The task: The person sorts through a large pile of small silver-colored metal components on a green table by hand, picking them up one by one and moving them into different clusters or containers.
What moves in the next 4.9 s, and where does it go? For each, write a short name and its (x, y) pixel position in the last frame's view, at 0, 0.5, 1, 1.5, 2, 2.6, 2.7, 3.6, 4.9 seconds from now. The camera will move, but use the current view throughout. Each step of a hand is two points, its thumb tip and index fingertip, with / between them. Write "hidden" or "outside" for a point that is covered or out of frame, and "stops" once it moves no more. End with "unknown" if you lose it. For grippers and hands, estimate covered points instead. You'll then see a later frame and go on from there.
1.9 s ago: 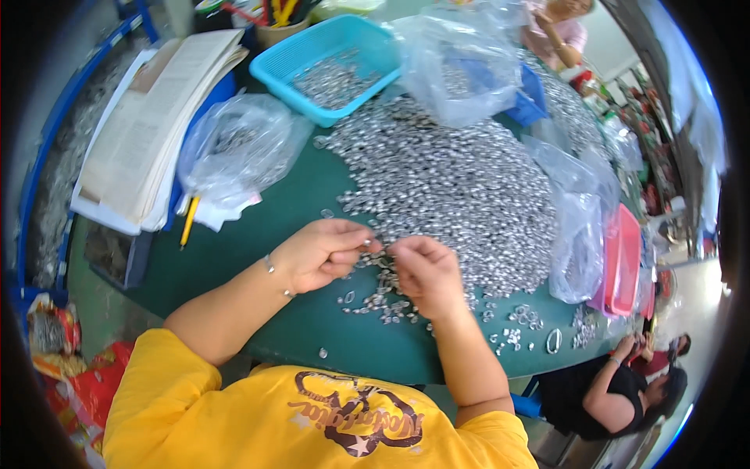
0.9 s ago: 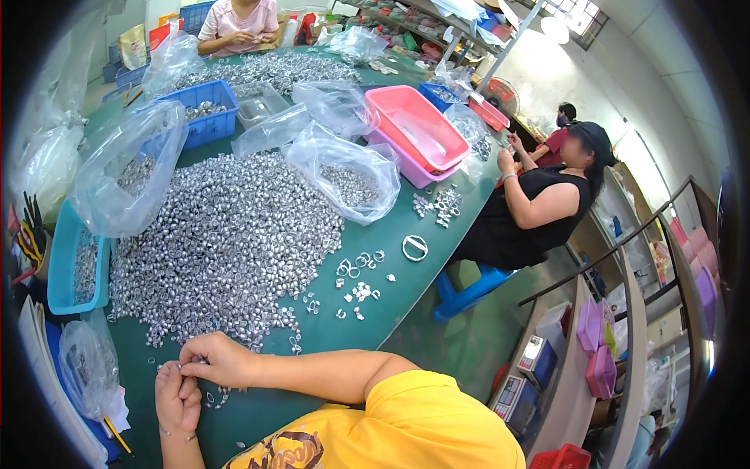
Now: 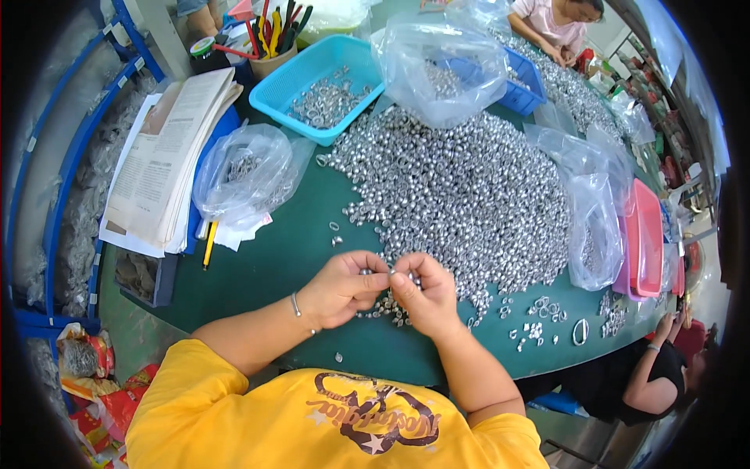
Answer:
handful of silver metal pieces: (366, 273) (399, 281) hidden hidden hidden hidden hidden hidden hidden
silver oval ring: hidden hidden hidden hidden hidden (498, 307) (499, 304) (461, 306) hidden
left hand: (383, 273)/(383, 272) (405, 257)/(424, 257) (414, 52)/(423, 52) (449, 317)/(453, 312) (444, 304)/(451, 301) (441, 314)/(448, 308) (444, 315)/(449, 308) (444, 305)/(448, 300) (253, 163)/(264, 163)
right hand: (394, 274)/(396, 273) (432, 284)/(424, 279) (508, 343)/(509, 340) (472, 325)/(474, 314) (465, 341)/(466, 334) (508, 309)/(509, 302) (501, 308)/(506, 303) (456, 310)/(475, 291) (472, 319)/(470, 318)

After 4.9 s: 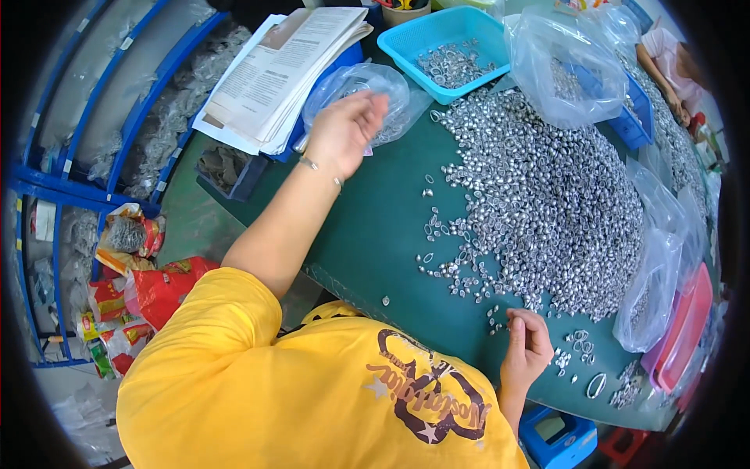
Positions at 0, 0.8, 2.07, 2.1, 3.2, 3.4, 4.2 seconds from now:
left hand: (369, 98)/(380, 101) (430, 219)/(440, 208) (428, 231)/(431, 228) (429, 230)/(433, 228) (430, 242)/(433, 240) (439, 222)/(438, 223) (443, 227)/(448, 226)
right hand: (517, 319)/(515, 317) (472, 262)/(469, 259) (485, 262)/(483, 260) (477, 266)/(475, 265) (483, 253)/(479, 257) (471, 242)/(477, 247) (501, 246)/(501, 241)

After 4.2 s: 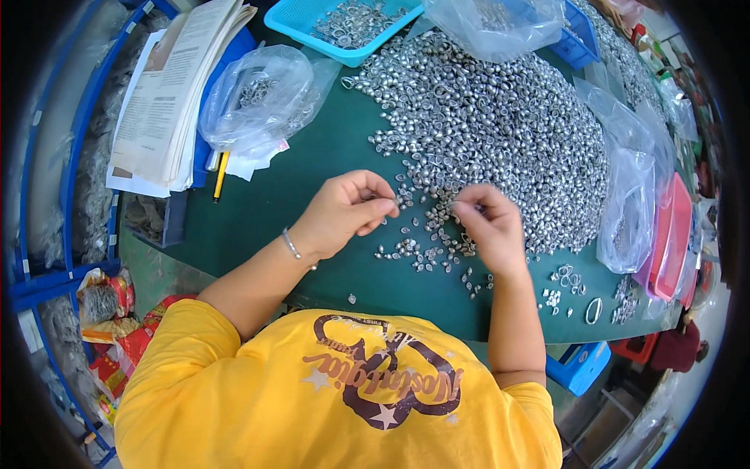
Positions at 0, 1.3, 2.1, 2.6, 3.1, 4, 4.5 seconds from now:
small silver metal cap: hidden hidden hidden hidden hidden (429, 203) (518, 218)
left hand: (388, 205)/(393, 202) (422, 200)/(439, 212) (365, 169)/(364, 160) (390, 213)/(398, 201) (386, 211)/(394, 199) (381, 207)/(390, 192) (363, 198)/(374, 195)
right hand: (458, 206)/(457, 201) (461, 254)/(454, 249) (482, 260)/(479, 255) (429, 227)/(422, 218) (441, 213)/(430, 202) (440, 194)/(427, 193) (526, 223)/(526, 210)

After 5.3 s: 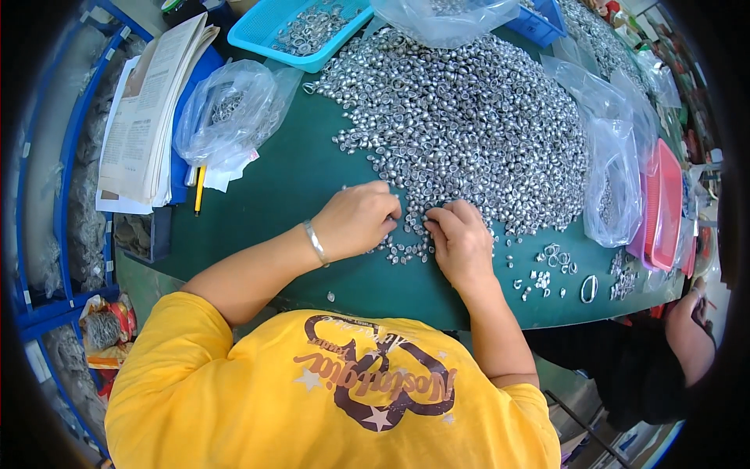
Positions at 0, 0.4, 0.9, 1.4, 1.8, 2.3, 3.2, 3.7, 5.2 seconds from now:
small silver metal cap: hidden hidden hidden (409, 221) (425, 230) hidden hidden hidden hidden
small silver metal cap: hidden hidden hidden hidden hidden hidden (430, 207) (435, 226) hidden
left hand: (391, 224)/(392, 216) (408, 237)/(409, 225) (369, 207)/(373, 208) (374, 209)/(381, 215) (374, 220)/(378, 230) (382, 181)/(381, 172) (300, 57)/(297, 44) (393, 179)/(389, 174) (373, 165)/(371, 158)
right hand: (435, 224)/(436, 216) (420, 243)/(423, 231) (415, 197)/(410, 183) (412, 224)/(408, 217) (431, 233)/(419, 224) (415, 171)/(416, 164) (434, 224)/(437, 206) (432, 229)/(442, 219) (396, 170)/(397, 163)

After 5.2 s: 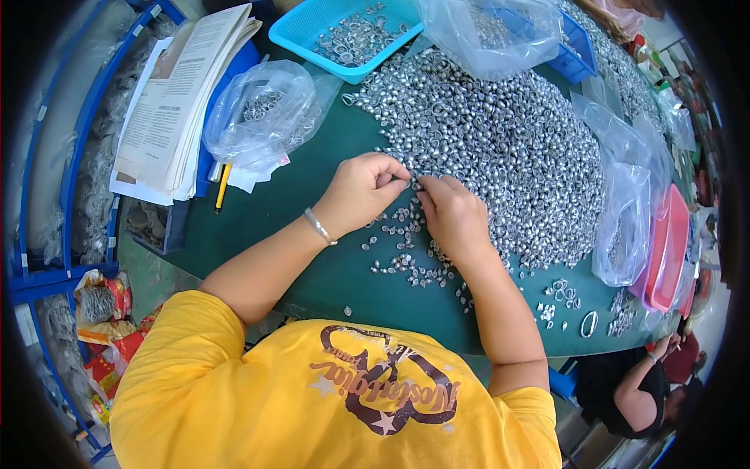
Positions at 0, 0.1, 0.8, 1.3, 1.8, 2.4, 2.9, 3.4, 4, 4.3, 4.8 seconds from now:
left hand: (403, 186)/(402, 179) (401, 181)/(402, 172) (399, 193)/(404, 187) (415, 227)/(420, 218) (392, 249)/(403, 246) (410, 244)/(412, 238) (438, 316)/(444, 309) (420, 275)/(426, 266) (424, 270)/(429, 279) (423, 262)/(424, 270) (428, 226)/(428, 229)
right hand: (424, 193)/(426, 186) (427, 195)/(430, 189) (425, 179)/(425, 176) (451, 224)/(444, 213) (490, 275)/(485, 262) (469, 243)/(472, 233) (473, 274)/(477, 268) (460, 282)/(466, 279) (491, 299)/(480, 296) (460, 264)/(460, 258) (480, 252)/(480, 249)

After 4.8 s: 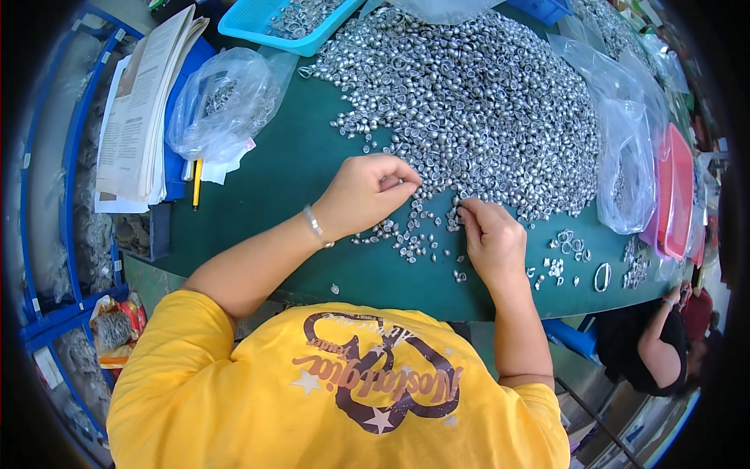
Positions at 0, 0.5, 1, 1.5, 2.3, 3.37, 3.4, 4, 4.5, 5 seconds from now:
left hand: (407, 187)/(407, 191) (392, 181)/(398, 170) (412, 213)/(410, 204) (414, 222)/(414, 214) (401, 203)/(412, 207) (408, 191)/(412, 186) (410, 191)/(414, 186) (435, 203)/(439, 193) (434, 204)/(435, 201) (444, 209)/(448, 203)
right hand: (469, 209)/(469, 205) (463, 206)/(463, 200) (461, 203)/(466, 202) (447, 228)/(439, 222) (463, 219)/(463, 213) (458, 249)/(458, 255) (470, 246)/(468, 254) (464, 198)/(466, 194) (461, 198)/(462, 196) (475, 218)/(472, 215)

